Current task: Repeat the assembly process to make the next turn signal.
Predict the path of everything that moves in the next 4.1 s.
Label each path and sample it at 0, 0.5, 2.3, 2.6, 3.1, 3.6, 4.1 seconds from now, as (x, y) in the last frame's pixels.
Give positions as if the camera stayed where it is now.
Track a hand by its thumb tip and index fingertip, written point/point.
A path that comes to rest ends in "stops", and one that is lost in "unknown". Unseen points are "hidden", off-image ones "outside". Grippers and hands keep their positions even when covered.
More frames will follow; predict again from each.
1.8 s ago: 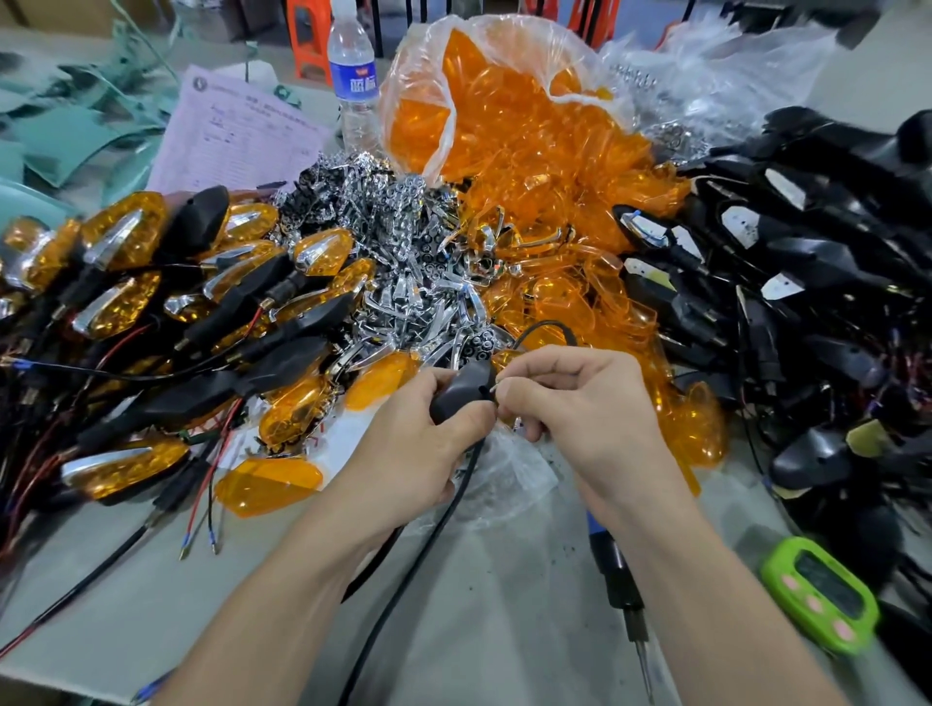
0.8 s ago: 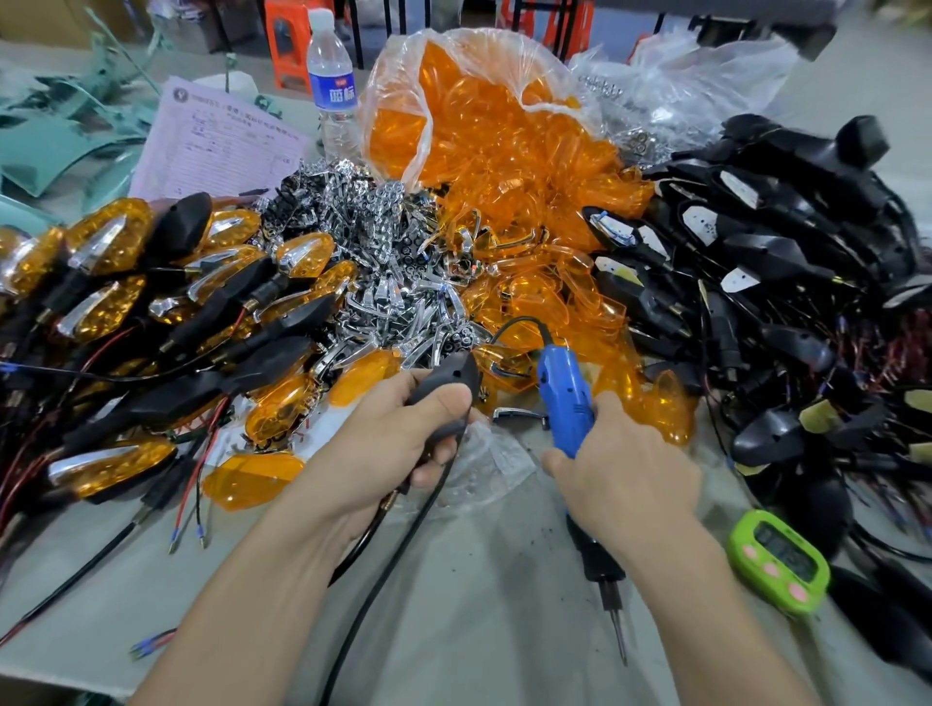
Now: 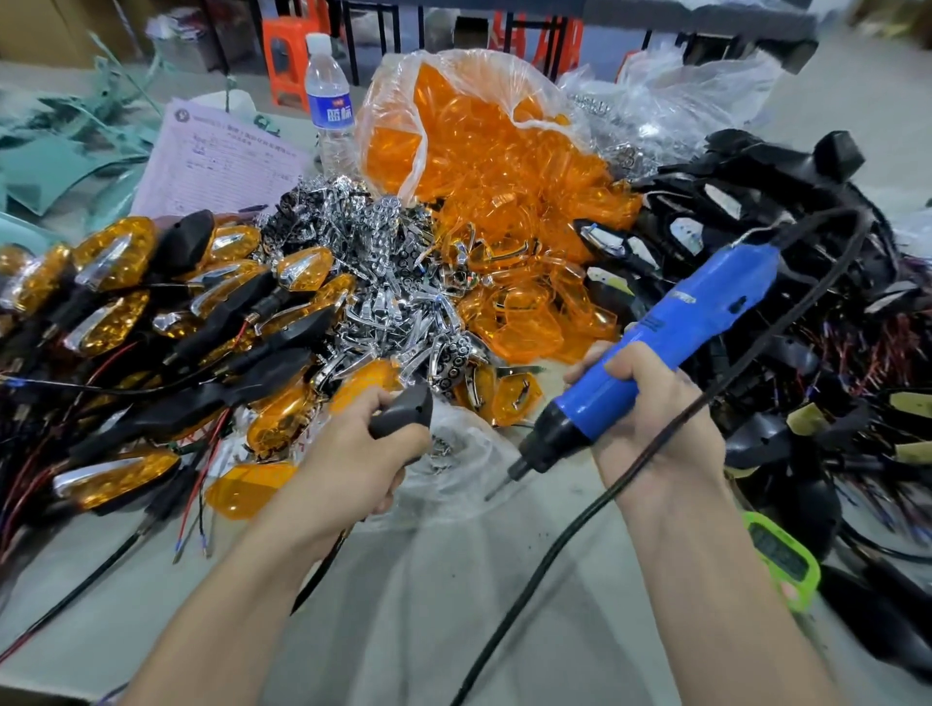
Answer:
assembled black and amber turn signal: (403, 412) (411, 427) (382, 396) (263, 325) (226, 238) (290, 285) (317, 297)
blue electric screwdriver: (651, 349) (671, 335) hidden (635, 369) (571, 420) (567, 437) (574, 463)
left hand: (422, 440)/(407, 431) (430, 446)/(423, 435) (407, 417)/(371, 412) (304, 344)/(258, 331) (285, 302)/(275, 245) (288, 319)/(264, 241) (345, 335)/(340, 276)
right hand: (597, 371)/(616, 340) (589, 355)/(618, 314) unknown

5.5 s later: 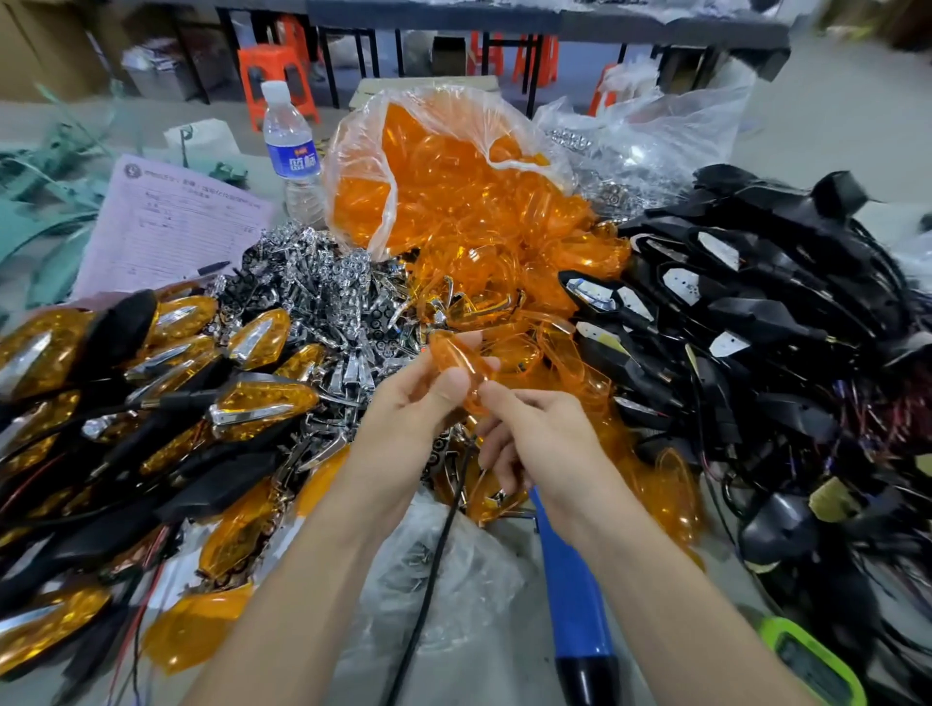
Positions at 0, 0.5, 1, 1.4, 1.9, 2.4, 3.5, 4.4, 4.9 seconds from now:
amber lens: (459, 367) (405, 383) (400, 388) (408, 394) (387, 432) (350, 439) (419, 444) (453, 453) (427, 457)
black signal housing with LED board and cable: (590, 293) (592, 294) (529, 334) (504, 338) (437, 401) (422, 520) (422, 520) hidden hidden
chrome trim strip: hidden hidden hidden hidden hidden (440, 414) (435, 421) (461, 455) (429, 447)
left hand: (467, 367)/(477, 343) (378, 365)/(419, 356) (380, 370)/(420, 368) (391, 372)/(431, 371) (391, 394)/(413, 404) (357, 422)/(362, 415) (417, 452)/(404, 440) (448, 448)/(440, 439) (447, 478)/(418, 447)
right hand: (484, 384)/(475, 429) (617, 348)/(620, 287) (565, 357)/(544, 327) (536, 375)/(533, 331) (478, 404)/(477, 402) (467, 417)/(472, 441) (435, 462)/(440, 455) (473, 484)/(453, 477) (462, 500)/(451, 487)

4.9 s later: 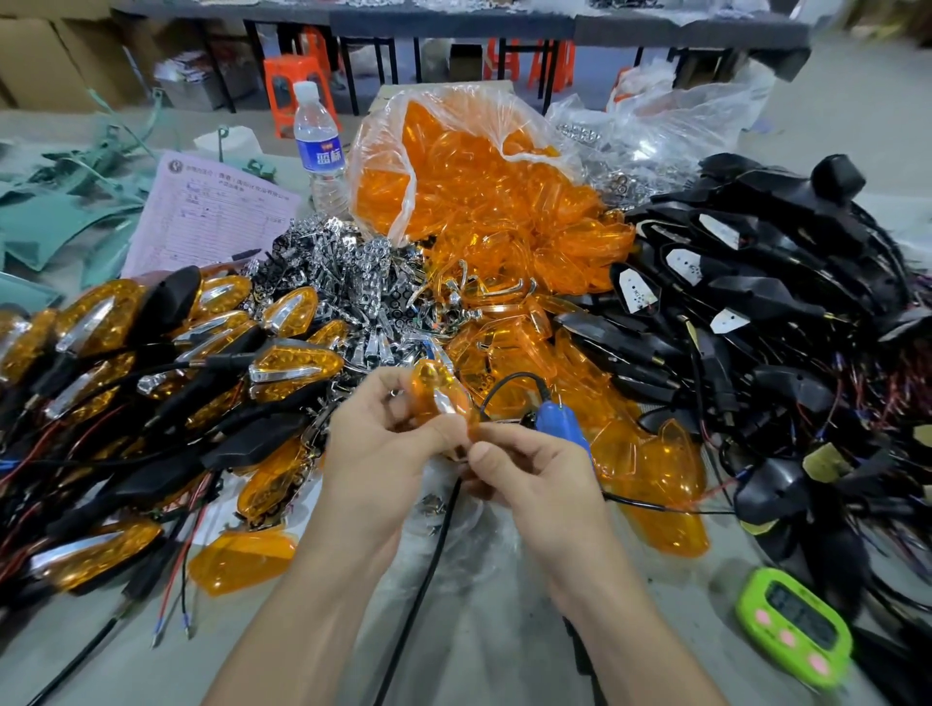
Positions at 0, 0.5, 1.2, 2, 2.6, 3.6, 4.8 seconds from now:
amber lens: (441, 402) (377, 430) hidden hidden hidden (353, 439) (353, 439)
black signal housing with LED board and cable: hidden (436, 430) (385, 421) (363, 369) (386, 394) (446, 459) (459, 459)
chrome multi-hole reflector: hidden hidden hidden hidden (477, 413) (448, 440) (460, 437)
left hand: (459, 426)/(433, 396) (385, 434)/(381, 397) (393, 408)/(402, 384) (385, 363)/(387, 372) (405, 375)/(422, 376) (466, 417)/(472, 400) (459, 394)/(486, 391)
right hand: (472, 446)/(462, 433) (506, 447)/(496, 422) (446, 465)/(435, 448) (401, 305)/(395, 280) (513, 445)/(493, 433) (452, 462)/(447, 428) (461, 451)/(469, 457)

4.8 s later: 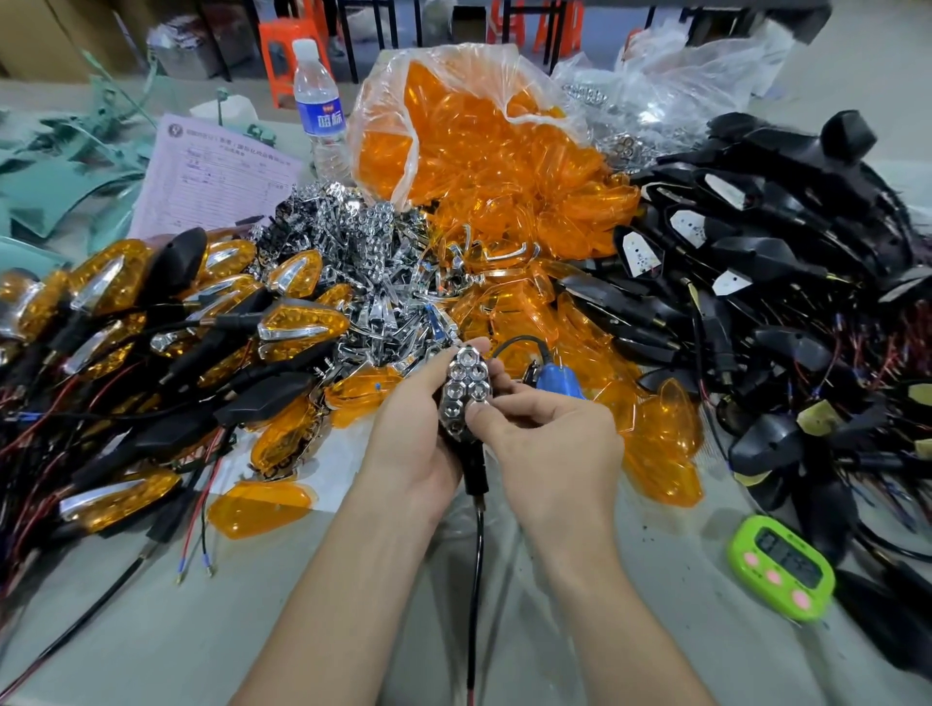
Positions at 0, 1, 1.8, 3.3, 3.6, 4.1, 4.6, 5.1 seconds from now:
black signal housing with LED board and cable: (465, 399) (500, 387) (499, 393) (512, 385) (499, 386) (521, 399) (507, 383) (484, 362)
chrome multi-hole reflector: (465, 390) (499, 381) (499, 384) (510, 379) (499, 380) (521, 395) (508, 378) (484, 356)
left hand: (464, 349)/(490, 346) (477, 345)/(513, 336) (489, 375)/(515, 341) (525, 421)/(544, 366) (509, 392)/(532, 362) (536, 420)/(549, 365) (526, 419)/(533, 354) (502, 398)/(496, 327)
right hand: (465, 403)/(473, 407) (499, 391)/(498, 361) (499, 399)/(497, 372) (513, 370)/(512, 358) (525, 366)/(511, 370) (513, 353)/(504, 345) (541, 338)/(517, 340) (540, 401)/(521, 381)

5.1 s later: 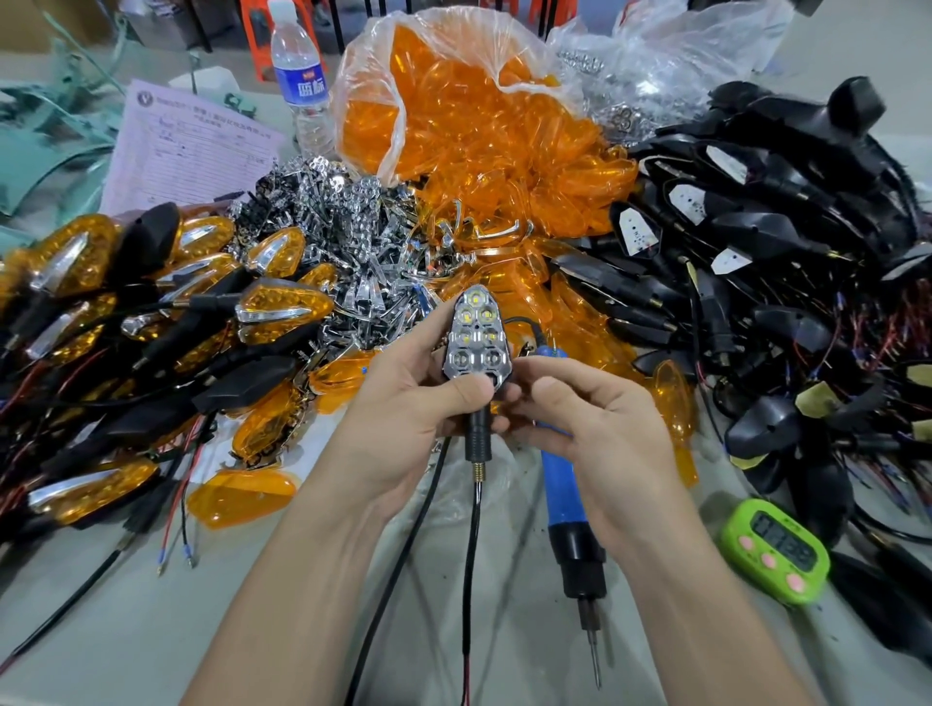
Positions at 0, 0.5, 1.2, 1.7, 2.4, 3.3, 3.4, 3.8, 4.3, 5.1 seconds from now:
black signal housing with LED board and cable: (476, 344) (465, 330) (441, 316) (420, 318) (443, 328) (460, 323) (461, 322) (464, 320) (458, 324) (454, 311)
chrome multi-hole reflector: (476, 338) (465, 324) (441, 310) (419, 312) (443, 323) (460, 317) (461, 316) (464, 314) (458, 318) (454, 306)
left hand: (495, 382)/(488, 307) (479, 369)/(466, 298) (477, 365)/(432, 248) (454, 359)/(407, 260) (474, 378)/(443, 273) (495, 373)/(472, 253) (494, 371)/(473, 254) (487, 374)/(478, 255) (491, 365)/(474, 254) (487, 349)/(468, 249)
right hand: (535, 384)/(515, 364) (475, 466)/(470, 430) (498, 459)/(483, 464) (512, 487)/(496, 506) (474, 407)/(482, 447) (476, 423)/(472, 433) (474, 420)/(469, 433) (469, 422)/(466, 451) (466, 425)/(463, 432) (476, 424)/(448, 431)

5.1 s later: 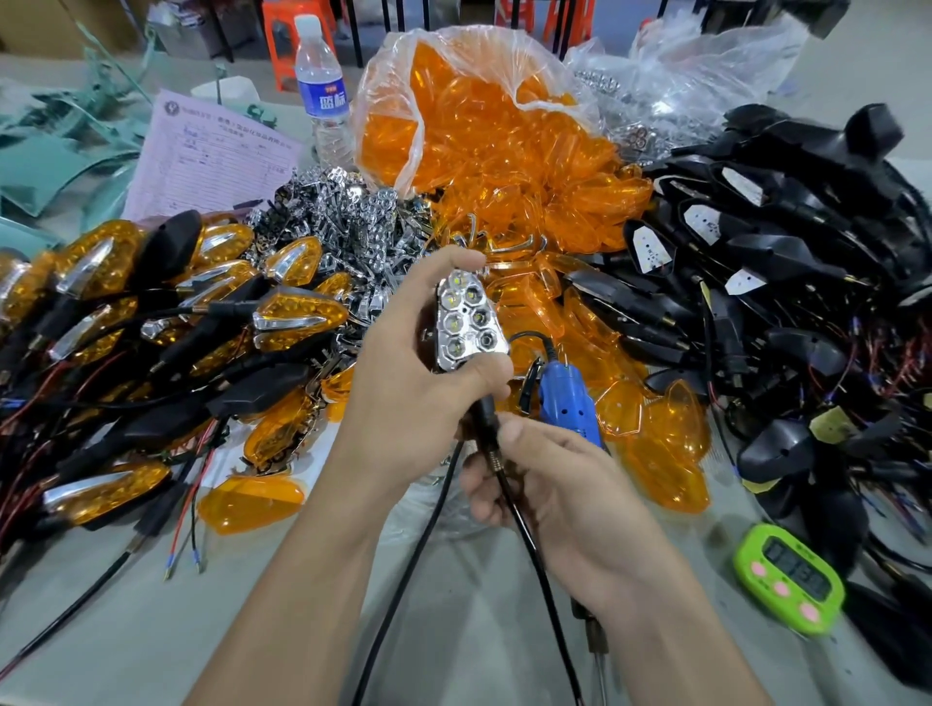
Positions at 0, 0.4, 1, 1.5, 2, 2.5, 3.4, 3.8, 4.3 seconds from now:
black signal housing with LED board and cable: (469, 326) (449, 327) (447, 326) (458, 351) (473, 328) (484, 335) (483, 342) (493, 336) (483, 371)
chrome multi-hole reflector: (469, 320) (449, 321) (447, 320) (457, 346) (473, 322) (484, 329) (482, 336) (493, 330) (483, 366)
left hand: (500, 364)/(484, 265) (489, 351)/(462, 264) (484, 360)/(460, 272) (501, 382)/(473, 298) (505, 364)/(492, 277) (509, 361)/(509, 262) (520, 370)/(512, 276) (528, 369)/(527, 280) (473, 296)/(486, 278)
right hand: (487, 439)/(459, 445) (478, 452)/(471, 482) (465, 437)/(461, 470) (463, 423)/(469, 476) (479, 418)/(475, 466) (478, 427)/(479, 466) (477, 426)/(487, 473) (493, 423)/(500, 474) (472, 459)/(497, 491)

